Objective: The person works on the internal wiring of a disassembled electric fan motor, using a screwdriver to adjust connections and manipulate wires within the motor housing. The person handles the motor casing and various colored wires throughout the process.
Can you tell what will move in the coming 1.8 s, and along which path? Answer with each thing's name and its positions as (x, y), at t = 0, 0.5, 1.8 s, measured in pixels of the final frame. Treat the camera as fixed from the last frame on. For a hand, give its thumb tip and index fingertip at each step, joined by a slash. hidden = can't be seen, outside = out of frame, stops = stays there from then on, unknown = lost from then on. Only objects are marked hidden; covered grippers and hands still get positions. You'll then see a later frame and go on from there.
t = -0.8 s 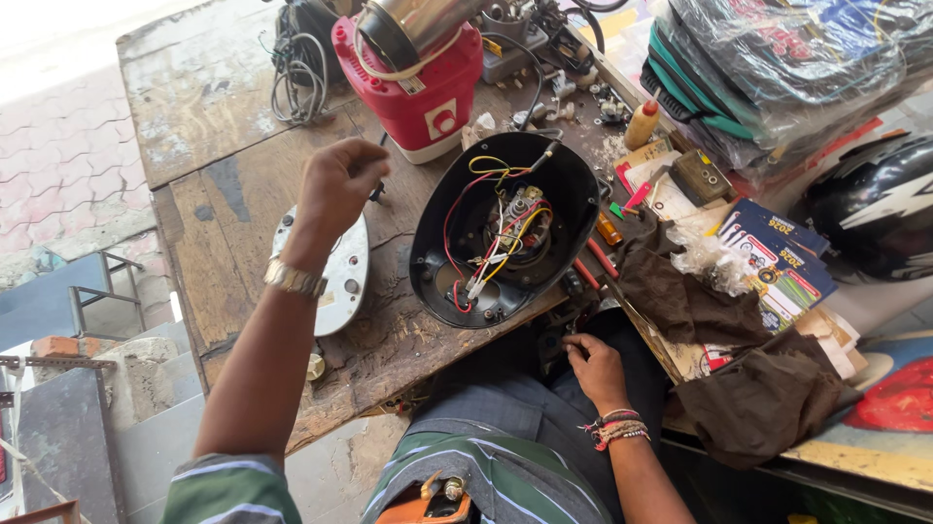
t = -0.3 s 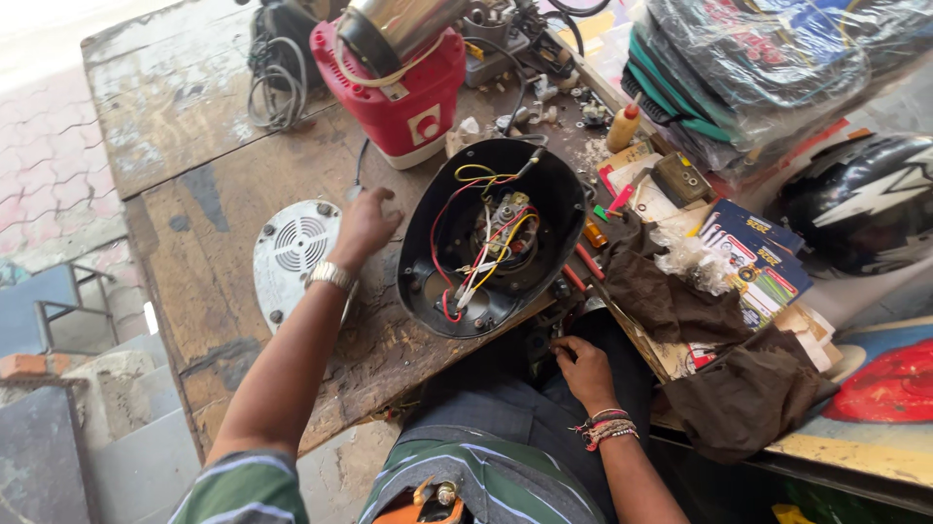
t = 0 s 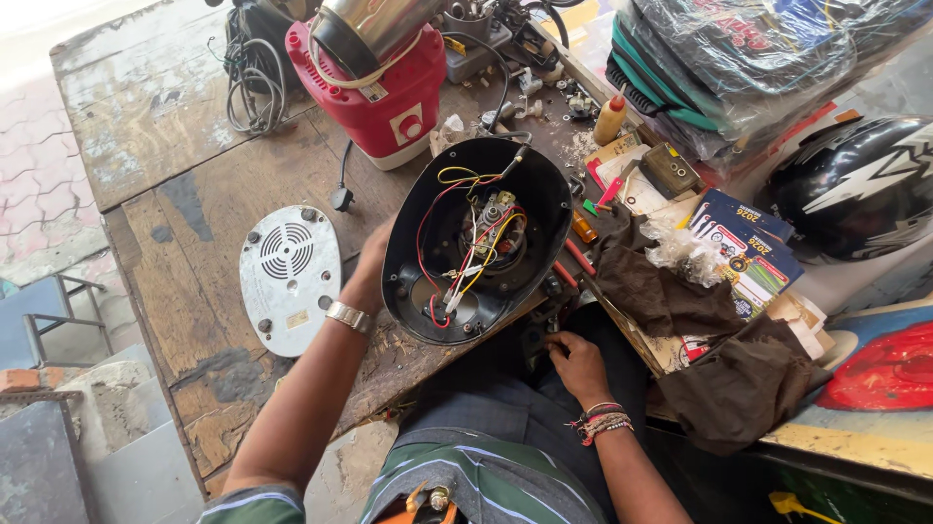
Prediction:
left hand: (404, 220)/(422, 216) (372, 199)/(352, 174) unknown
right hand: (550, 345)/(548, 337) (550, 344)/(545, 336) (642, 354)/(647, 348)

